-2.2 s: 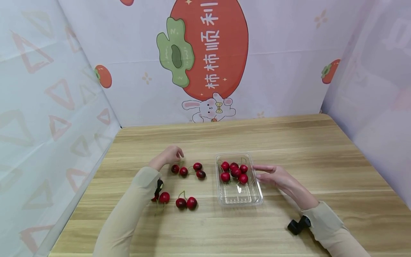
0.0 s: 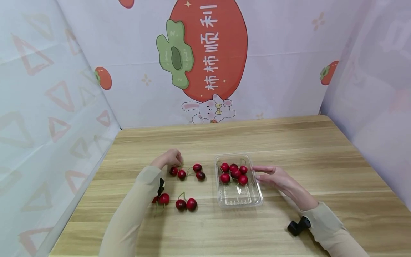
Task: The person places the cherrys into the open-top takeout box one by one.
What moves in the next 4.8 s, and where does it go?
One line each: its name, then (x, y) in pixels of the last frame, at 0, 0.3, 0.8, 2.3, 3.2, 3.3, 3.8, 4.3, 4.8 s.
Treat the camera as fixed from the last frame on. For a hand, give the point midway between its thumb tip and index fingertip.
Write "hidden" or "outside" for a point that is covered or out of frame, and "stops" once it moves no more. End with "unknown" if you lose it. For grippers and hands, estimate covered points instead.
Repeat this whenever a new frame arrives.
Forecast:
pair of red cherries: (178, 173) (177, 173) (177, 175) (179, 174) (198, 173) (201, 173) (208, 171) (217, 173) (225, 177)
left hand: (180, 165) (181, 165) (179, 164) (177, 162) (194, 161) (196, 161) (203, 159) (213, 161) (221, 166)

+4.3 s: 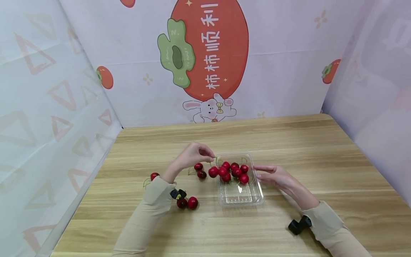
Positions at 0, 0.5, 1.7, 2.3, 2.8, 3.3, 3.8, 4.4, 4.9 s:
pair of red cherries: (218, 172) (225, 176) (229, 181) (231, 183) stops
left hand: (214, 160) (222, 165) (226, 173) (226, 174) (218, 170) (208, 168) (197, 169) (192, 171) (191, 173)

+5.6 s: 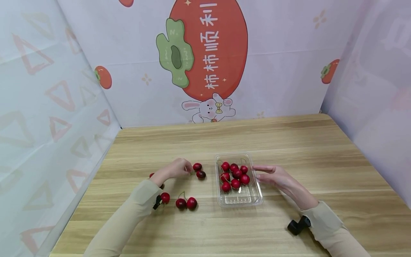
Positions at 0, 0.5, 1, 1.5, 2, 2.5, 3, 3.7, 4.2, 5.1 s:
pair of dark red cherries: (199, 171) (199, 171) (198, 172) (199, 172) (199, 171) (201, 169) (203, 168) (208, 169) (213, 173) (225, 182)
left hand: (190, 174) (190, 174) (191, 175) (190, 175) (190, 173) (192, 171) (194, 169) (198, 170) (204, 173) (217, 179)

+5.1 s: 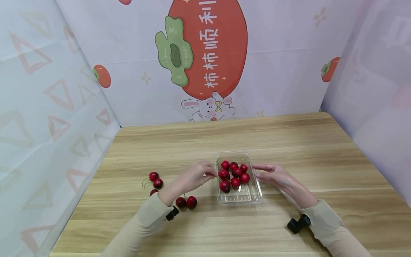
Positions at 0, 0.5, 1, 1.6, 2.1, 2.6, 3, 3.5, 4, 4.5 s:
pair of dark red cherries: (225, 181) (225, 185) (226, 189) (228, 191) stops
left hand: (216, 178) (219, 183) (219, 187) (220, 189) (221, 191) (210, 190) (198, 190) (189, 190) (185, 191) (183, 192)

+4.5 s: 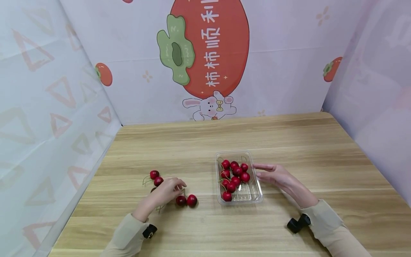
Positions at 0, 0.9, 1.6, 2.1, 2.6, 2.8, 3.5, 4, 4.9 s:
pair of red cherries: (186, 201) (187, 201) (186, 201) (185, 202) (184, 203) (184, 203) (188, 203) (190, 196) (197, 186)
left hand: (183, 191) (183, 192) (183, 191) (182, 192) (182, 191) (182, 190) (183, 189) (184, 188) (189, 179)

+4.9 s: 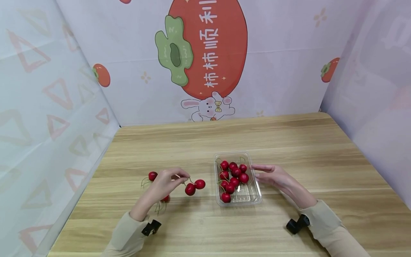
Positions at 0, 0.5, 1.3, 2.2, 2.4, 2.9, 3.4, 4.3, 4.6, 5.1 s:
pair of red cherries: (195, 187) (202, 184) (216, 179) (233, 182) (235, 184) (238, 188) (238, 194) (243, 193) stops
left hand: (188, 180) (193, 177) (210, 171) (229, 174) (232, 176) (236, 182) (237, 186) (237, 189) (230, 187) (217, 188)

